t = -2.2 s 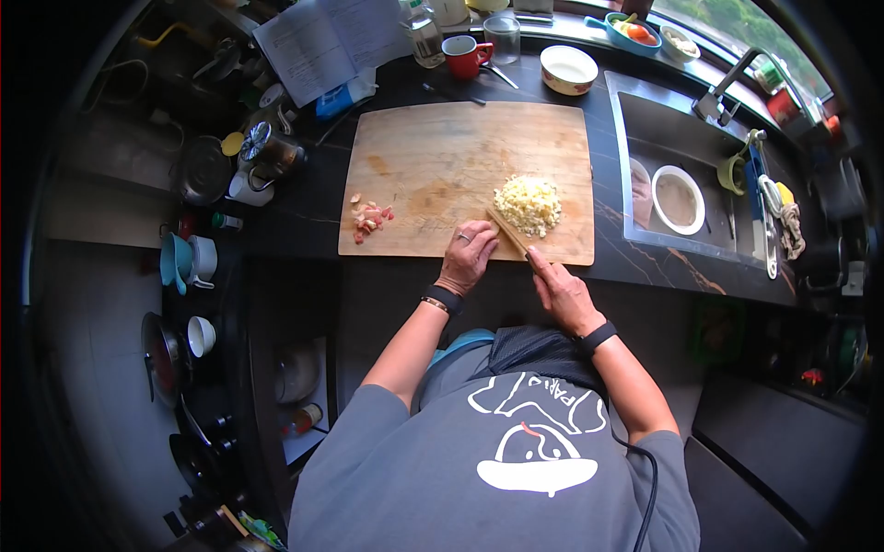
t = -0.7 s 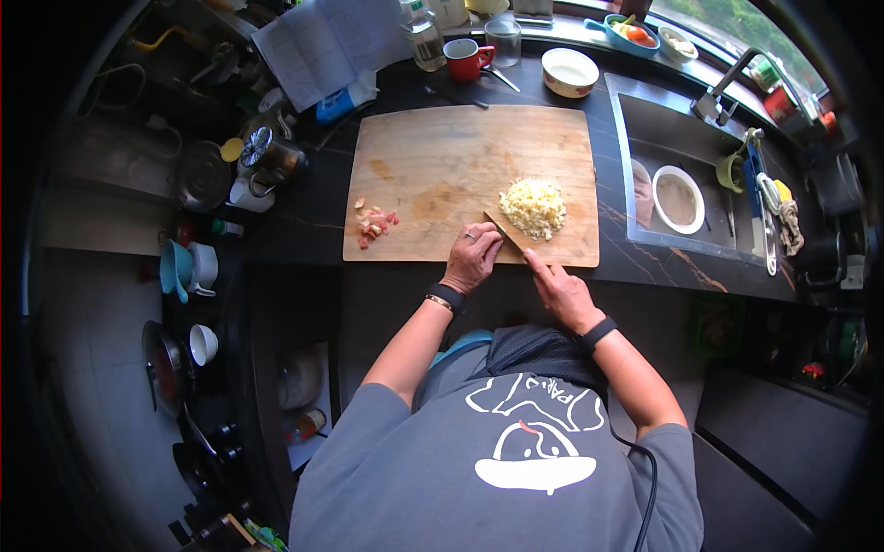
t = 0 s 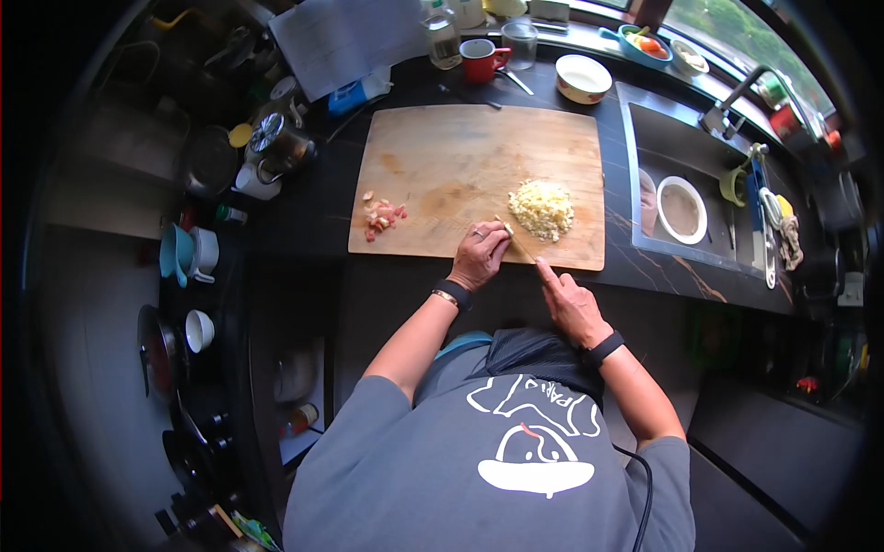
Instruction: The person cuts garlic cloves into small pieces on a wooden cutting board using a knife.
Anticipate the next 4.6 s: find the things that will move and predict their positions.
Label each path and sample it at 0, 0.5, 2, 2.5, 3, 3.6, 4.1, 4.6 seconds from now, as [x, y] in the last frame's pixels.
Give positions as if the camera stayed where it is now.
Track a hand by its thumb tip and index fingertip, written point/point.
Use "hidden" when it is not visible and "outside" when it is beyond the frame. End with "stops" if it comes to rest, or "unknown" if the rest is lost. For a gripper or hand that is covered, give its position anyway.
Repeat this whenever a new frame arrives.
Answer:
right hand: [544, 290]/[538, 259] [562, 301]/[558, 269] [546, 292]/[539, 259] [555, 299]/[547, 267] [544, 293]/[538, 260] [561, 293]/[555, 262] [537, 285]/[530, 254] [556, 289]/[552, 259]

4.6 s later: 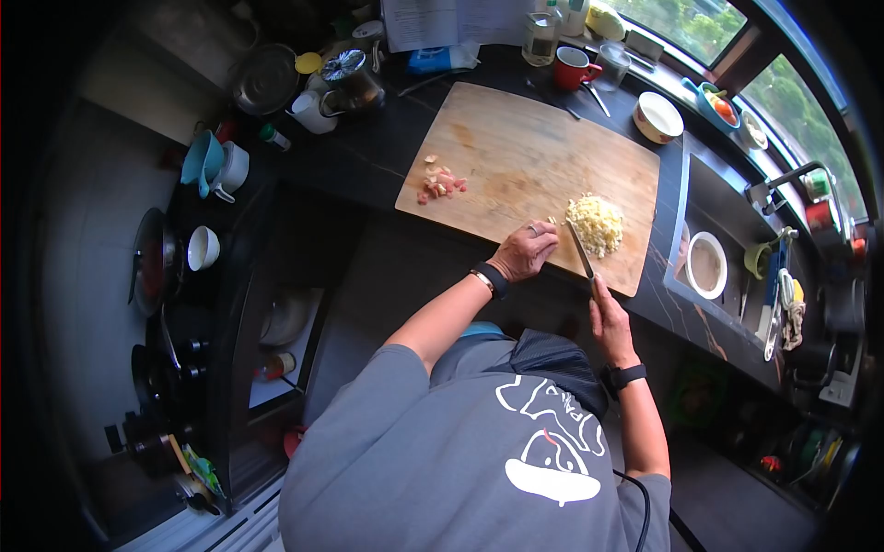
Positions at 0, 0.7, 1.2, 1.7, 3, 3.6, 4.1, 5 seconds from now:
small kitchen knife: [584, 258] [566, 251] [570, 259] [566, 255] [581, 258] [562, 251] [569, 261] [580, 260]
right hand: [592, 303]/[598, 273] [576, 295]/[580, 263] [583, 305]/[585, 272] [576, 299]/[580, 266] [590, 303]/[596, 272] [572, 294]/[575, 263] [581, 307]/[585, 275] [590, 305]/[595, 273]

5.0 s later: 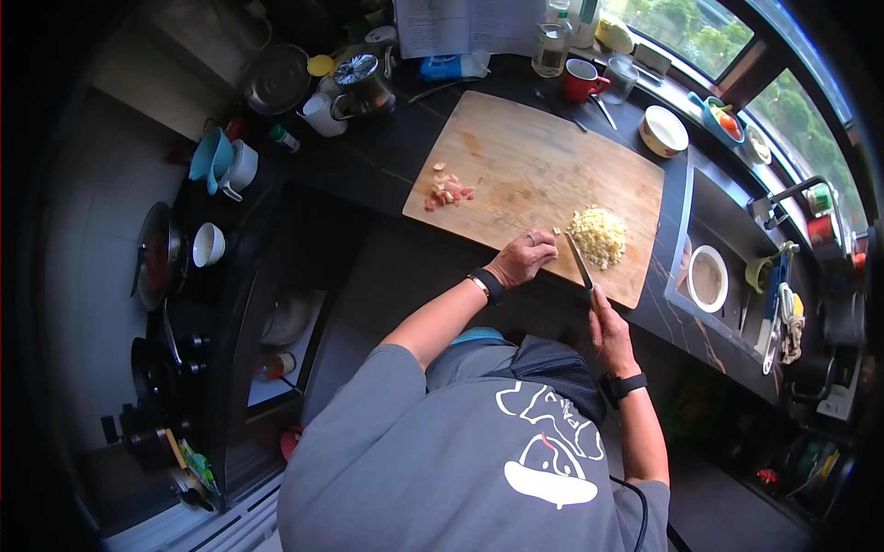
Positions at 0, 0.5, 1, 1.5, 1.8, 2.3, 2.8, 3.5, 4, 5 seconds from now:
small kitchen knife: [583, 270] [564, 263] [576, 275] [566, 265] [585, 275] [568, 275] [583, 274] [561, 260] [587, 264] [576, 266]
right hand: [592, 315]/[598, 284] [574, 308]/[579, 276] [587, 320]/[592, 288] [574, 309]/[578, 277] [594, 318]/[599, 287] [577, 317]/[581, 283] [591, 317]/[596, 286] [573, 303]/[575, 271] [594, 302]/[601, 273] [585, 310]/[590, 278]

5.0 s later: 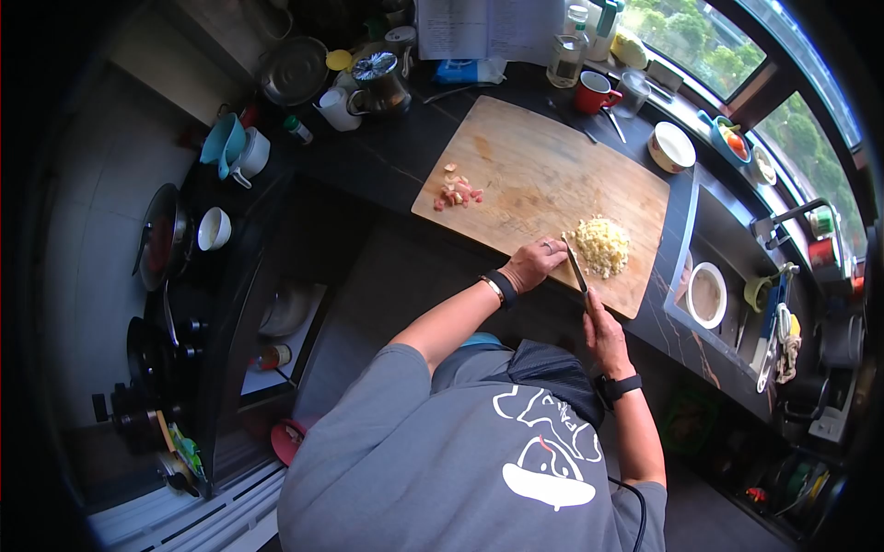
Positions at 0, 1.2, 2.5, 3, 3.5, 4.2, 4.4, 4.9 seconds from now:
small kitchen knife: [579, 273] [574, 270] [584, 290] [576, 277] [593, 290] [573, 272] [583, 292] [576, 279]
right hand: [585, 317]/[592, 286] [582, 313]/[588, 283] [593, 331]/[597, 301] [585, 321]/[590, 290] [602, 334]/[607, 305] [581, 313]/[586, 283] [594, 335]/[597, 305] [584, 321]/[589, 291]

